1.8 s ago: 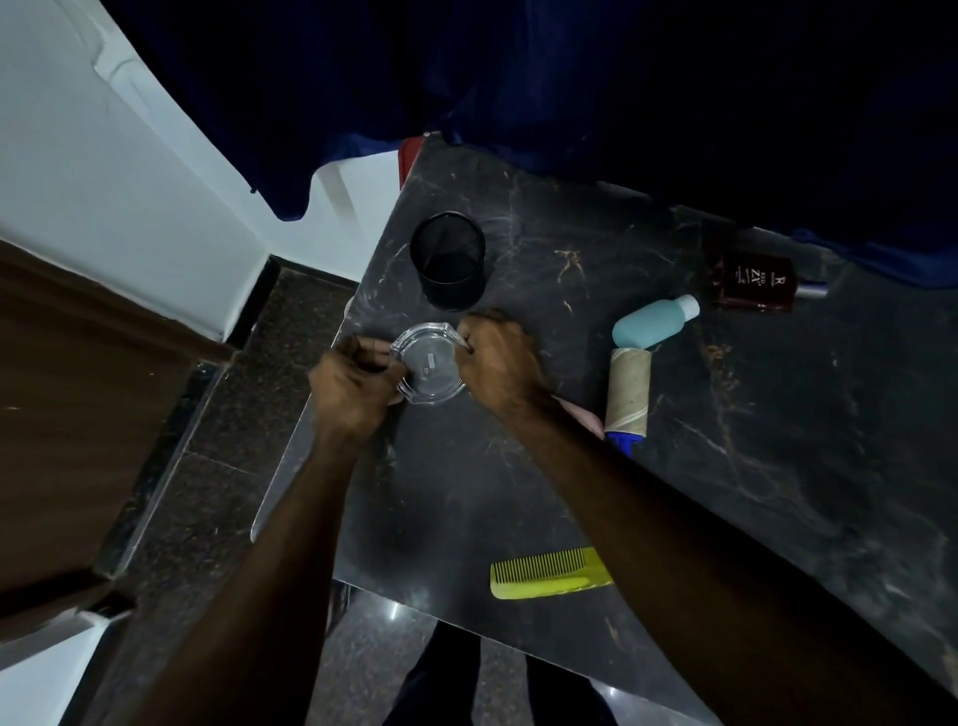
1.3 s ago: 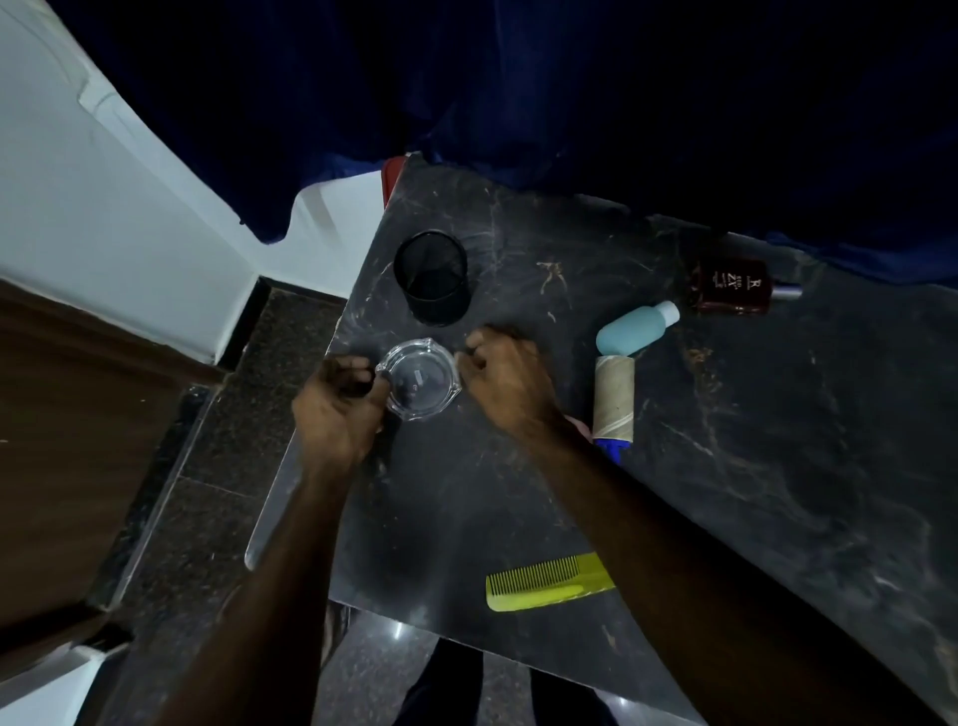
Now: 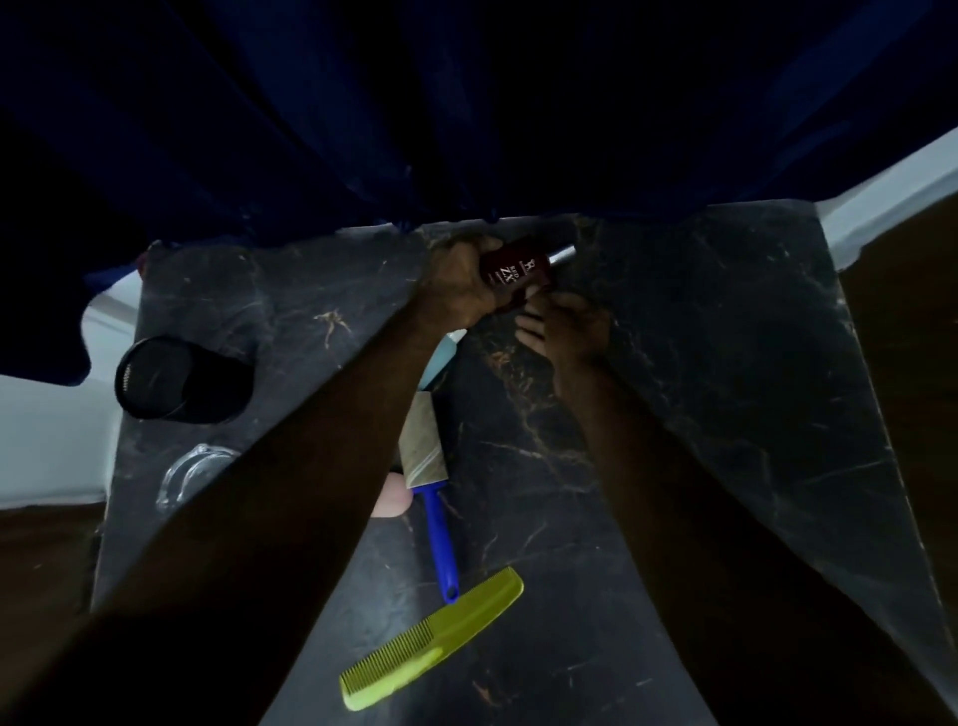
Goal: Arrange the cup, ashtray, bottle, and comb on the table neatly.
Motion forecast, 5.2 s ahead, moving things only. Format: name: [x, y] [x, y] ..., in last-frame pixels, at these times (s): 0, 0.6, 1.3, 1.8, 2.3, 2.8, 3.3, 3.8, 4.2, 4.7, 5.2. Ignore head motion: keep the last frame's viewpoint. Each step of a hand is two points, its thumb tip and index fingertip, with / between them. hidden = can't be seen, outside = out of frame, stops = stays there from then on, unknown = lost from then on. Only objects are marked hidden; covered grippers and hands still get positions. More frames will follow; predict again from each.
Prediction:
dark red perfume bottle: [516, 271] [425, 277] [271, 358] [261, 367] stops
pink squeeze bottle: [391, 494] [391, 494] [391, 494] [391, 494] [391, 494] [391, 494] [356, 494] [359, 493] [321, 457] [303, 415] [283, 409]
left hand: [531, 294]/[504, 256] [410, 307]/[390, 262] [293, 403]/[240, 352] [288, 406]/[228, 362] [292, 412]/[229, 361] [295, 426]/[229, 376] [306, 515]/[283, 457] [326, 526]/[328, 484] [304, 513]/[281, 481] [293, 465]/[295, 438] [257, 444]/[253, 418]
right hand: [530, 298]/[525, 300] [445, 291]/[468, 279] [293, 371]/[292, 338] [287, 377]/[281, 343] [289, 380]/[285, 346] [311, 381]/[310, 337] [357, 488]/[349, 454] [357, 509]/[348, 464] [344, 459]/[349, 415] [299, 455]/[301, 406] [269, 439]/[287, 405]

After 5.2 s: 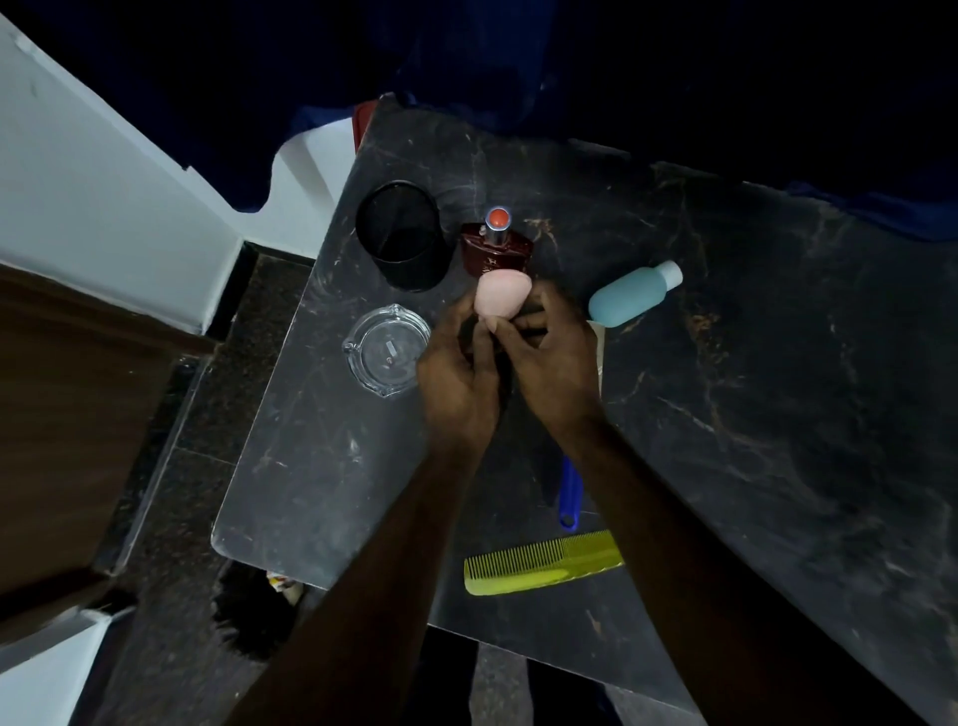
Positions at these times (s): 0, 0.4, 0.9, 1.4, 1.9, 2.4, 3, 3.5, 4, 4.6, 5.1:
pink squeeze bottle: [501, 296] [498, 296] [488, 303] [484, 306] stops
lint roller with blue handle: [572, 482] [572, 482] [572, 482] [572, 482] [572, 482] [572, 482] [572, 482] [572, 482] [623, 422] [653, 423] [672, 424]
left hand: [475, 321]/[473, 295] [477, 321]/[469, 287] [475, 339]/[460, 294] [474, 348]/[456, 298] [480, 350]/[457, 300] [483, 354]/[450, 304] [512, 416]/[491, 369] [597, 407]/[571, 369] [635, 431]/[600, 400] [659, 448]/[630, 384] [681, 453]/[647, 386]
right hand: [491, 320]/[513, 293] [492, 315]/[517, 288] [488, 324]/[502, 299] [484, 327]/[498, 295] [487, 327]/[498, 297] [487, 331]/[501, 293] [516, 351]/[538, 305] [619, 330]/[633, 301] [649, 289]/[672, 252] [679, 342]/[703, 318] [664, 422]/[704, 427]

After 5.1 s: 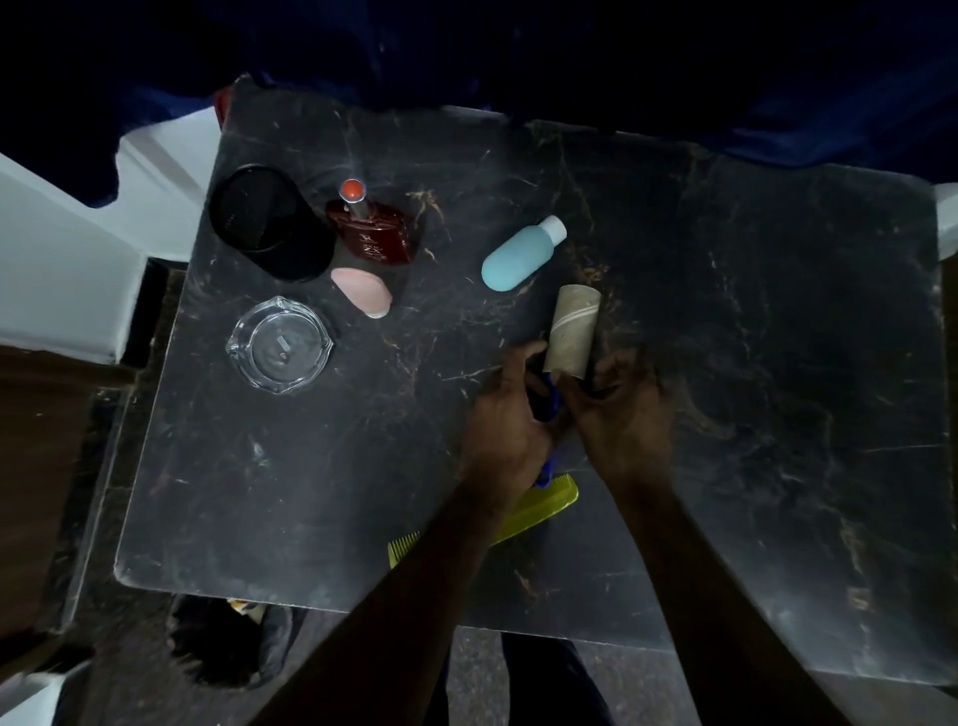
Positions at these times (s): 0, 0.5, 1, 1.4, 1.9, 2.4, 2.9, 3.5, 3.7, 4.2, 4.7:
light blue squeeze bottle: [521, 256] [522, 257] [574, 228] stops
lint roller with blue handle: [561, 376] [564, 376] [562, 377] [565, 375] [586, 380] [586, 380] [586, 380] [584, 379] [584, 380] [582, 378] [579, 374]
yellow-green comb: [498, 522] [498, 522] [498, 522] [498, 522] [496, 519] [489, 471] [487, 294] [483, 316] stops
left hand: [579, 403]/[540, 343] [503, 296]/[476, 261] [529, 281]/[522, 231] [505, 408]/[511, 379] [511, 560]/[499, 512] [489, 472]/[488, 462] [470, 286]/[474, 267] [489, 306]/[468, 277] [501, 316]/[466, 276] stops
right hand: [559, 375]/[598, 375] [561, 390]/[583, 407] [562, 391]/[579, 405] [567, 391]/[580, 404] [587, 401]/[601, 407] [586, 399]/[601, 409] [583, 399]/[600, 409] [581, 398]/[597, 406] [581, 399]/[596, 406] [580, 399]/[595, 407] [580, 392]/[594, 397]

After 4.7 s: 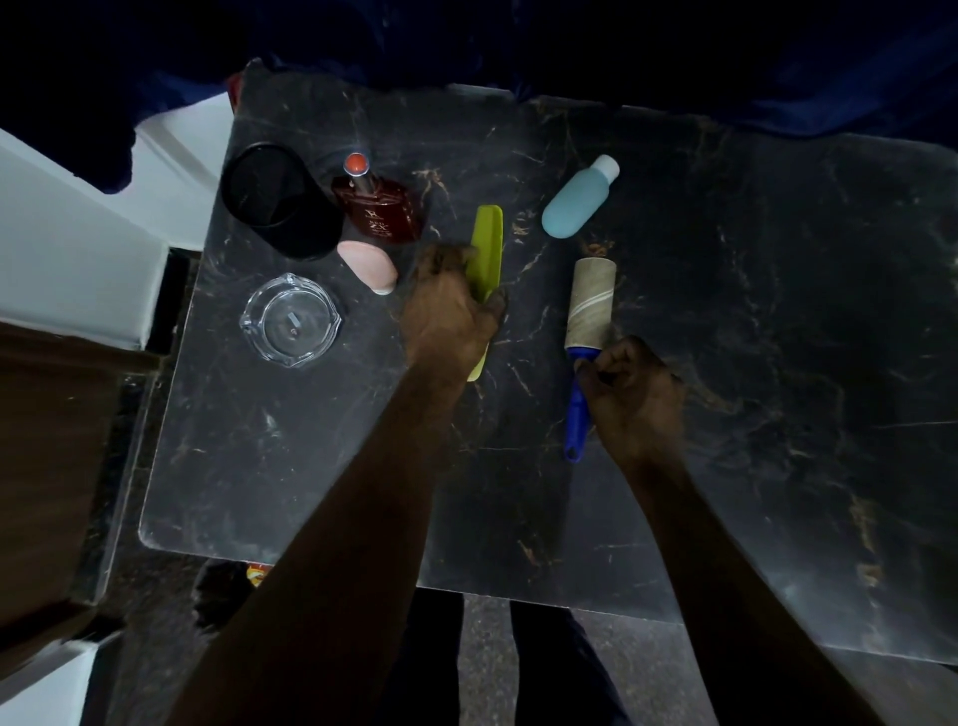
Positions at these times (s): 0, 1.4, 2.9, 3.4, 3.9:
light blue squeeze bottle: [578, 199] [594, 191] [386, 315] [357, 326] [350, 327]
lint roller with blue handle: [584, 350] [516, 335] stops
left hand: [502, 290]/[471, 253] [593, 214]/[569, 164] [404, 340]/[361, 304] [376, 344]/[338, 313] [370, 340]/[323, 305]
right hand: [583, 365]/[596, 370] [632, 368]/[644, 372] [387, 338]/[400, 303] [370, 343]/[371, 307] [369, 345]/[373, 311]

